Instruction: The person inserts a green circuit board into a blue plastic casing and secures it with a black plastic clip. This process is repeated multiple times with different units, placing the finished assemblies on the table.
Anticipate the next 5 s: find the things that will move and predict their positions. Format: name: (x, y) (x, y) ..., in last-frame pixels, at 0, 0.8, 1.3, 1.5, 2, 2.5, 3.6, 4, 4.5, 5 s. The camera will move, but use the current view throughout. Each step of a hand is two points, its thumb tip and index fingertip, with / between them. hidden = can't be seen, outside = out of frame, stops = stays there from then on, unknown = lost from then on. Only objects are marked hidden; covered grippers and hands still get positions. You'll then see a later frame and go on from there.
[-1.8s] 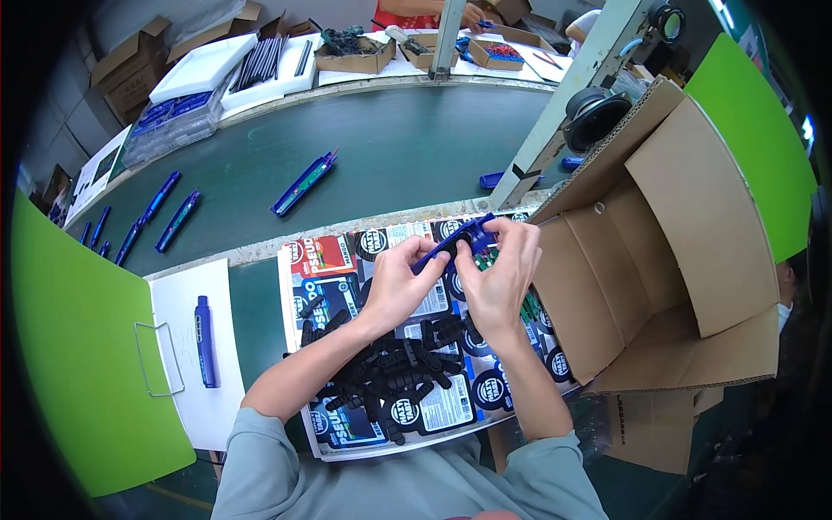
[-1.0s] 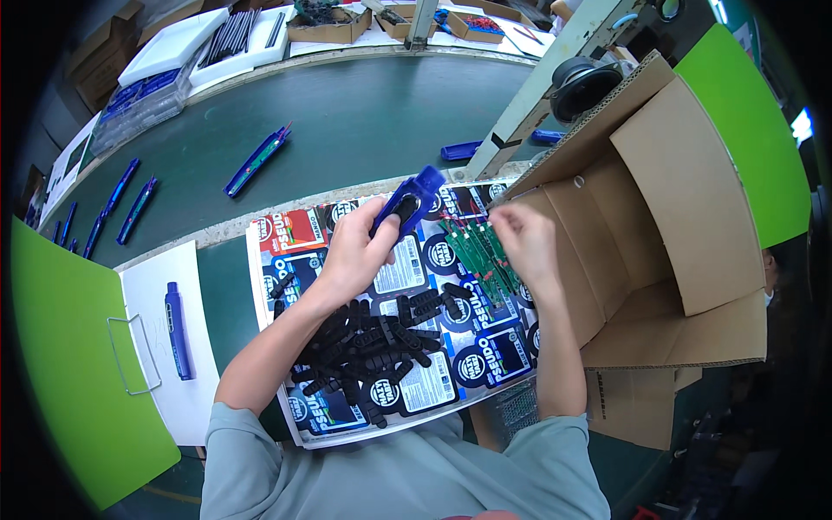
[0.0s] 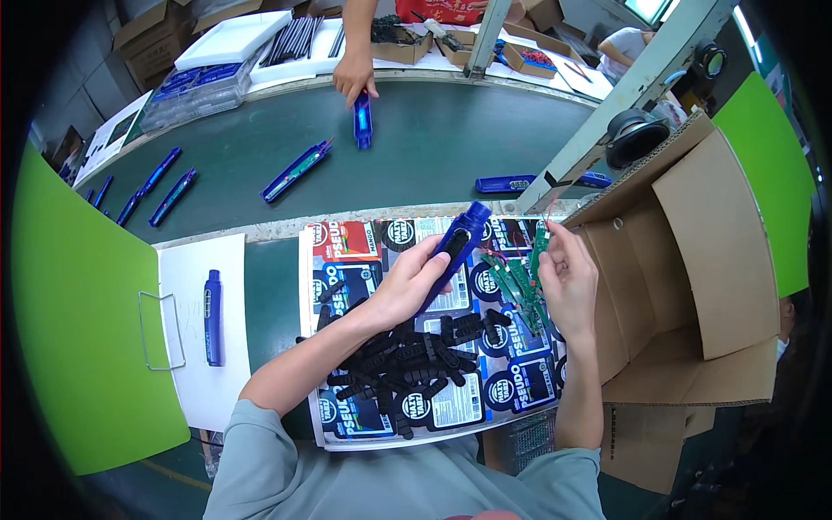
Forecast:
blue plastic casing: (454, 250) (459, 250) (463, 254) (471, 255) (495, 242) (455, 197) (366, 161) stops
blue plastic casing: (506, 185) (506, 185) (506, 185) (506, 185) (506, 185) (506, 185) (462, 185) (489, 193) (508, 239) (499, 237)
green circuit board: (539, 250) (451, 263) (457, 264) (466, 266) (505, 242) (458, 199) (318, 179) stops
black plastic clip: (456, 243) (467, 238) (471, 241) (474, 240) hidden hidden hidden hidden hidden hidden
black plastic clip: hidden hidden hidden hidden hidden hidden (506, 297) (526, 241) (497, 240) (485, 235)
left hand: (446, 254)/(458, 248) (452, 247)/(469, 233) (456, 250)/(475, 237) (459, 249)/(477, 236) (474, 266)/(481, 245) (438, 221)/(442, 203) (443, 186)/(442, 172) (459, 202)/(459, 194) (482, 247)/(476, 239) (468, 242)/(466, 233)
right hand: (544, 257)/(549, 226) (485, 251)/(492, 236) (490, 253)/(494, 239) (488, 253)/(492, 239) (487, 246)/(516, 224) (490, 253)/(499, 238) (517, 303)/(511, 290) (528, 252)/(534, 240) (510, 238)/(531, 221) (531, 251)/(542, 235)

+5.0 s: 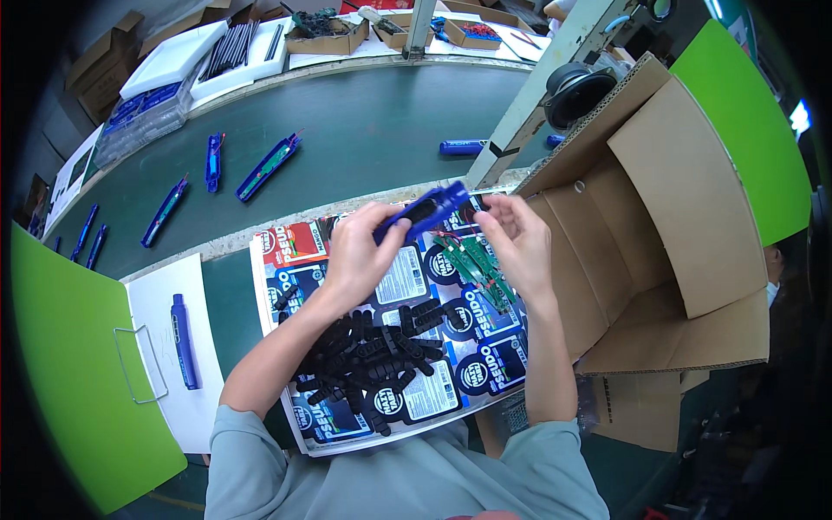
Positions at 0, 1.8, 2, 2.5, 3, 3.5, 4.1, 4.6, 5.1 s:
blue plastic casing: (421, 212) (400, 229) (409, 234) (435, 239) (433, 220) (311, 149) (278, 157) stops
blue plastic casing: (464, 148) (464, 148) (464, 148) (464, 148) (464, 148) (464, 148) (464, 148) (405, 155) (431, 212)
green circuit board: hidden (370, 254) (378, 255) (431, 241) (427, 223) (312, 150) (279, 157) stops
black plastic clip: hidden hidden hidden hidden hidden (426, 306) (413, 316) (455, 263) (432, 217)
left hand: (402, 222)/(400, 212) (404, 228)/(422, 213) (412, 231)/(428, 215) (428, 241)/(439, 226) (421, 243)/(428, 221) (295, 157)/(296, 148) (366, 160)/(372, 141) (389, 179)/(397, 170) (422, 242)/(424, 222)
right hand: (474, 221)/(485, 203) (440, 236)/(443, 214) (444, 233)/(445, 214) (452, 229)/(475, 201) (442, 225)/(479, 188) (433, 308)/(429, 295) (420, 323)/(414, 315) (461, 269)/(452, 250) (445, 216)/(451, 208)

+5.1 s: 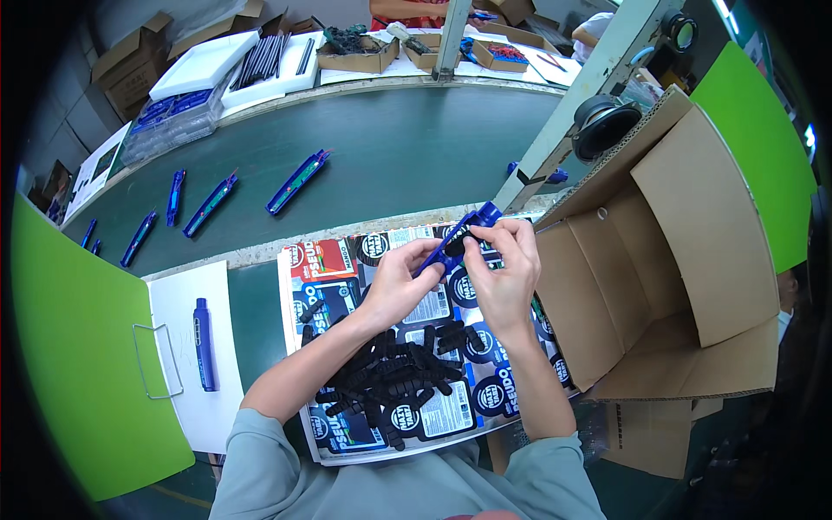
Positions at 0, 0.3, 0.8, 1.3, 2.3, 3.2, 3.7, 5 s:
blue plastic casing: (458, 239) (457, 254) (428, 253) (407, 253) (403, 265) (413, 279) (436, 288) (450, 294)
green circuit board: hidden hidden hidden (482, 287) (507, 270) (414, 300) (427, 297) (449, 298)
black plastic clip: (456, 243) (457, 253) (432, 245) (415, 249) (427, 247) (446, 249) hidden hidden
left hand: (444, 266)/(447, 246) (448, 261)/(444, 255) (416, 259)/(415, 250) (400, 264)/(403, 257) (413, 261)/(416, 258) (419, 262)/(438, 248) (434, 264)/(456, 256) (437, 264)/(459, 252)
right hand: (469, 242)/(475, 235) (475, 251)/(516, 215) (490, 270)/(497, 247) (490, 288)/(496, 274) (532, 249)/(536, 232) (463, 269)/(465, 247) (469, 262)/(470, 240) (470, 264)/(478, 238)

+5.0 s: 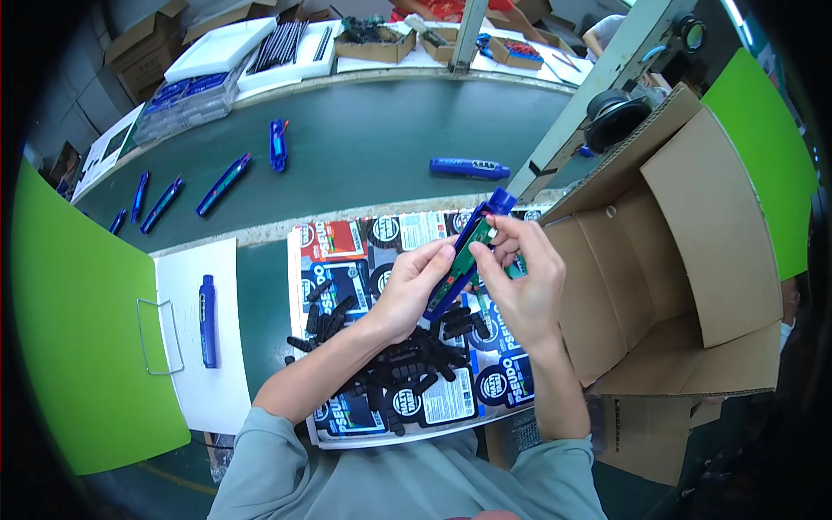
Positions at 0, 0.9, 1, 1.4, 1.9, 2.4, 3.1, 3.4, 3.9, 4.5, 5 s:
blue plastic casing: (469, 252) (466, 225) (426, 184) (373, 152) (371, 145) (338, 158) stops
blue plastic casing: (469, 168) (469, 168) (469, 168) (469, 168) (469, 168) (450, 130) (483, 218) (480, 238) (452, 228) (413, 239) (422, 239)
green circuit board: (468, 255) (463, 225) (422, 185) (373, 154) (375, 141) (336, 159) stops
green circuit board: hidden hidden hidden hidden hidden hidden hidden hidden (505, 264) (520, 249) (463, 252)
black plastic clip: hidden hidden hidden (442, 312) (443, 317) (480, 275) (472, 230) (472, 242) (451, 227) (455, 229) (464, 228)
left hand: (449, 246)/(471, 237) (442, 250)/(452, 234) (411, 209)/(418, 193) (358, 162)/(356, 152) (351, 161)/(350, 145) (429, 178)/(432, 163) (460, 246)/(461, 236) (456, 248)/(455, 234) (435, 239)/(438, 231) (447, 242)/(451, 240) (437, 236)/(460, 230)
right hand: (482, 246)/(491, 220) (473, 237)/(505, 207) (480, 246)/(493, 229) (445, 319)/(443, 305) (445, 320)/(439, 309) (491, 275)/(493, 264) (484, 226)/(495, 222) (488, 233)/(532, 195) (505, 260)/(513, 254) (535, 238)/(535, 218) (488, 243)/(496, 222)

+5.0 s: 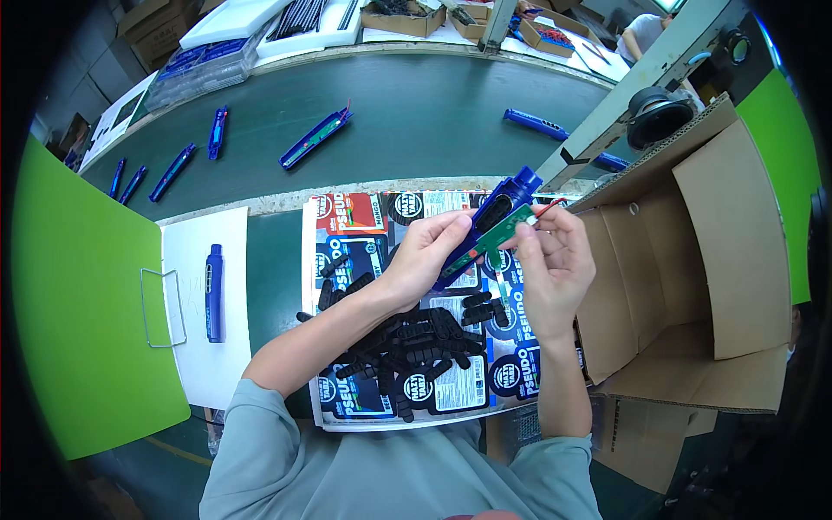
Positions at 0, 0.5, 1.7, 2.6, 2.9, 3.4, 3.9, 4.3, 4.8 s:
blue plastic casing: (490, 221) (490, 227) (512, 245) (514, 246) (504, 235) (512, 236) (518, 237) (526, 241) (666, 317)
black plastic clip: (494, 212) (493, 216) hidden hidden (501, 215) (507, 217) (511, 218) (507, 217) hidden
left hand: (467, 217)/(489, 214) (467, 218)/(490, 215) (478, 224)/(497, 234) (480, 225)/(502, 233) (471, 219)/(495, 228) (476, 218)/(501, 220) (480, 221)/(502, 227) (478, 221)/(501, 229) (461, 213)/(481, 214)
right hand: (522, 230)/(532, 209) (507, 233)/(513, 216) (514, 229)/(518, 212) (515, 233)/(524, 211) (521, 236)/(532, 214) (524, 237)/(537, 215) (525, 237)/(537, 216) (522, 240)/(531, 219) (516, 231)/(526, 212)

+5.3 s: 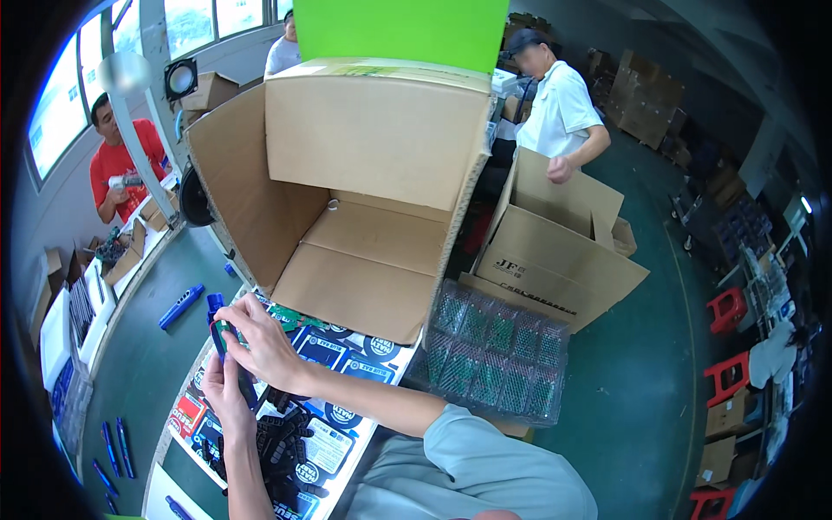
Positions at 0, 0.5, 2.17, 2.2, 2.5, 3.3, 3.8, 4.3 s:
blue plastic casing: (226, 342) (243, 359) (192, 371) (191, 372) (198, 377) (199, 382) (163, 373) (134, 360)
green circuit board: (231, 335) (243, 356) (192, 367) (191, 368) (199, 374) (199, 380) (160, 367) (134, 360)
left hand: (229, 351)/(233, 340) (241, 367)/(247, 368) (195, 379)/(196, 372) (192, 382)/(193, 375) (198, 388)/(200, 385) (199, 390)/(200, 384) (162, 376)/(161, 371) (134, 377)/(130, 370)
right hand: (228, 334)/(222, 316) (241, 332)/(247, 301) (243, 362)/(245, 332) (243, 362)/(244, 333) (244, 366)/(244, 342) (247, 364)/(248, 348) (268, 360)/(266, 345) (277, 351)/(274, 339)

